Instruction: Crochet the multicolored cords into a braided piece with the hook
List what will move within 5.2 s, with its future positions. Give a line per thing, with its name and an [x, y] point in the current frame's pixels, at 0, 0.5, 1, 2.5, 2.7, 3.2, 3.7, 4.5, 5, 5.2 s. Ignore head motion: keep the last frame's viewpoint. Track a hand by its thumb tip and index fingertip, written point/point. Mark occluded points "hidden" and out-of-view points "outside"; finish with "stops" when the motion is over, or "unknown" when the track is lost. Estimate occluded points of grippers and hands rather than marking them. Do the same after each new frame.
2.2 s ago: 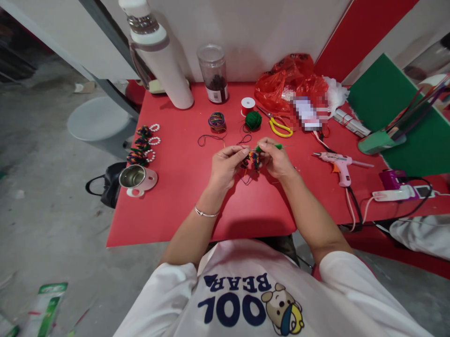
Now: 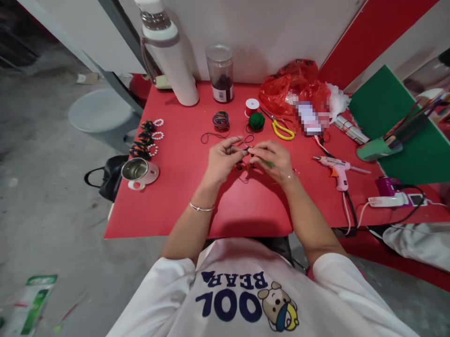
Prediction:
green-handled crochet hook: [268, 164] [271, 164] [280, 157] [270, 161] [262, 166] [273, 158] [281, 156] [284, 157] stops
multicolored braided cord piece: [245, 162] [243, 166] [243, 166] [244, 162] [244, 163] [244, 165] [243, 167] [243, 168] [245, 171] [245, 171]
left hand: [249, 152]/[244, 140] [244, 157]/[246, 146] [246, 158]/[247, 147] [249, 149]/[242, 132] [250, 149]/[242, 132] [251, 153]/[248, 139] [250, 154]/[249, 142] [246, 159]/[252, 146] [245, 162]/[254, 149] [246, 163]/[255, 149]
right hand: [250, 159]/[247, 154] [249, 162]/[247, 160] [257, 157]/[254, 158] [251, 152]/[247, 148] [249, 157]/[245, 151] [256, 157]/[251, 150] [259, 157]/[255, 153] [262, 160]/[258, 156] [265, 158]/[260, 158] [265, 158]/[260, 158]

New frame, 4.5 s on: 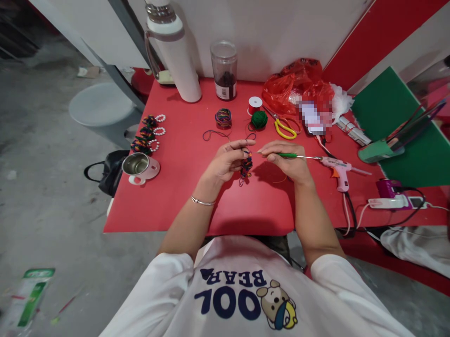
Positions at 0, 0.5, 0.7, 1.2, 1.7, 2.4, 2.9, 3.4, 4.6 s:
green-handled crochet hook: [287, 155] [287, 155] [287, 155] [286, 154] [281, 156] [273, 162] [271, 163] [264, 166] [286, 158]
left hand: [249, 157]/[255, 144] [248, 160]/[257, 147] [248, 160]/[258, 147] [253, 157]/[256, 144] [256, 152]/[249, 129] [257, 150]/[239, 120] [258, 150]/[238, 125] [256, 148]/[236, 126] [253, 153]/[249, 128]
right hand: [265, 158]/[260, 155] [268, 156]/[263, 156] [268, 156]/[262, 156] [266, 154]/[261, 154] [260, 153]/[256, 150] [255, 156]/[250, 150] [256, 157]/[250, 150] [249, 161]/[247, 153] [266, 163]/[260, 154]

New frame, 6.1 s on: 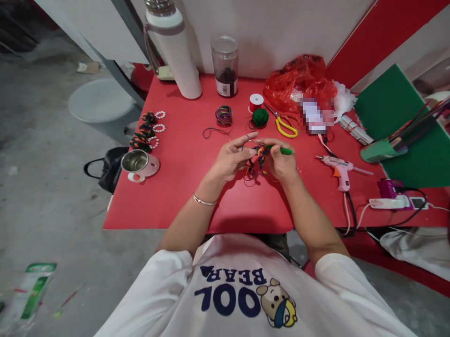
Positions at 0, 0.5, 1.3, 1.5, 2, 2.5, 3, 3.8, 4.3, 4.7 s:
green-handled crochet hook: [280, 151] [280, 149] [285, 149] [285, 149] [279, 152] [279, 152] [285, 154] [272, 165] [277, 153] [277, 149]
multicolored braided cord piece: [257, 158] [258, 159] [249, 163] [250, 162] [250, 162] [251, 161] [249, 167] [244, 168] [248, 161] [253, 144]
left hand: [259, 152]/[258, 134] [258, 155]/[256, 136] [252, 153]/[254, 141] [253, 152]/[253, 134] [255, 150]/[251, 130] [250, 154]/[253, 139] [251, 161]/[256, 148] [248, 152]/[250, 143] [253, 151]/[252, 138] [260, 133]/[255, 116]
right hand: [272, 147]/[259, 143] [273, 144]/[262, 146] [274, 144]/[263, 147] [273, 144]/[262, 147] [266, 147]/[256, 145] [271, 149]/[256, 147] [275, 151]/[262, 157] [256, 167]/[247, 158] [268, 146]/[256, 149] [262, 145]/[254, 133]

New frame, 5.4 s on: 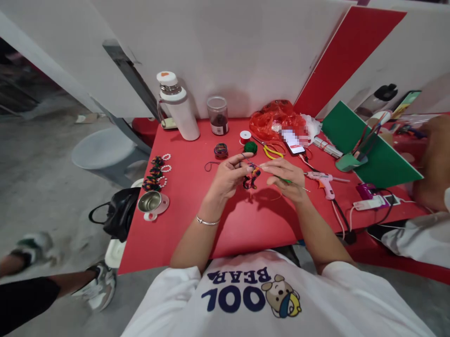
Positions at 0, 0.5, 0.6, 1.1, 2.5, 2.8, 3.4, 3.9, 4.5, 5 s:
green-handled crochet hook: [284, 181] [298, 178] [300, 177] [277, 180] [286, 164] [289, 163] [279, 181] [282, 173] [277, 170] [270, 179]
multicolored braided cord piece: [251, 177] [253, 180] [254, 180] [259, 174] [265, 175] [259, 176] [250, 166] [248, 172] [254, 173] [251, 170]
left hand: [256, 169]/[253, 156] [257, 171]/[258, 158] [258, 171]/[260, 158] [265, 162]/[262, 148] [267, 170]/[266, 151] [262, 171]/[263, 157] [251, 160]/[251, 149] [250, 165]/[253, 156] [258, 164]/[257, 155] [263, 160]/[258, 147]
right hand: [266, 185]/[262, 170] [283, 183]/[272, 173] [285, 179]/[272, 173] [264, 175]/[260, 163] [287, 162]/[272, 159] [288, 162]/[275, 166] [258, 177]/[254, 168] [262, 176]/[259, 167] [266, 163]/[259, 160] [257, 173]/[255, 162]

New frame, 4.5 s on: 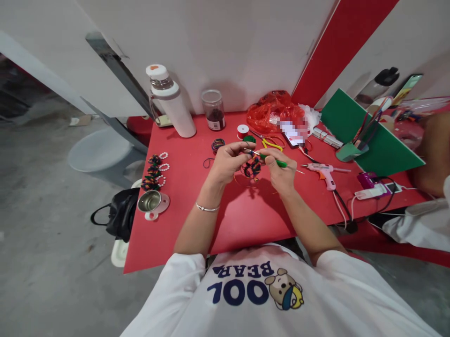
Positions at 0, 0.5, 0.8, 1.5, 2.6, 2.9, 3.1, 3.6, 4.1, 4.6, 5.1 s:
green-handled crochet hook: [276, 162] [269, 172] [280, 168] [269, 172] [292, 163] [281, 160] [273, 168] [281, 165] [288, 160] [264, 162] [277, 144]
multicolored braided cord piece: [252, 167] [249, 164] [252, 166] [252, 166] [246, 172] [249, 170] [255, 162] [245, 169] [242, 171] [249, 155] [246, 161]
left hand: [256, 157]/[255, 148] [261, 152]/[255, 140] [259, 154]/[255, 139] [264, 152]/[255, 131] [255, 163]/[255, 148] [258, 162]/[259, 146] [262, 154]/[259, 135] [253, 159]/[254, 147] [247, 162]/[253, 151] [257, 147]/[248, 126] [252, 157]/[251, 144]
right hand: [264, 155]/[257, 153] [255, 166]/[253, 155] [263, 167]/[258, 154] [259, 161]/[255, 153] [274, 163]/[268, 161] [276, 156]/[266, 156] [259, 161]/[256, 153] [263, 166]/[260, 157] [272, 161]/[266, 159] [251, 154]/[248, 146] [273, 143]/[263, 147]

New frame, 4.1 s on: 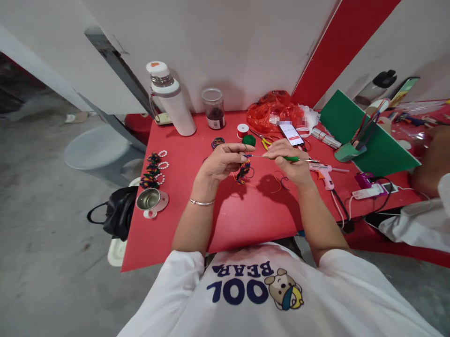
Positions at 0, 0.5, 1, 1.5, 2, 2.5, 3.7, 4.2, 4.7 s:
green-handled crochet hook: [289, 159] [265, 161] [279, 143] [277, 151] [273, 164] [280, 149] [267, 167] [287, 160] [289, 154]
multicolored braided cord piece: [243, 169] [250, 154] [247, 160] [243, 158] [243, 165] [244, 164] [252, 163] [246, 169] [246, 168]
left hand: [248, 161]/[253, 150] [259, 146]/[249, 125] [253, 155]/[252, 142] [244, 152]/[247, 142] [245, 154]/[248, 144] [246, 157]/[251, 147] [261, 149]/[255, 139] [253, 156]/[253, 143] [253, 158]/[255, 148]
right hand: [273, 159]/[267, 158] [253, 152]/[249, 145] [274, 142]/[264, 146] [258, 153]/[252, 152] [255, 166]/[247, 158] [277, 143]/[264, 149] [257, 163]/[252, 152] [270, 165]/[264, 157] [281, 153]/[269, 153]

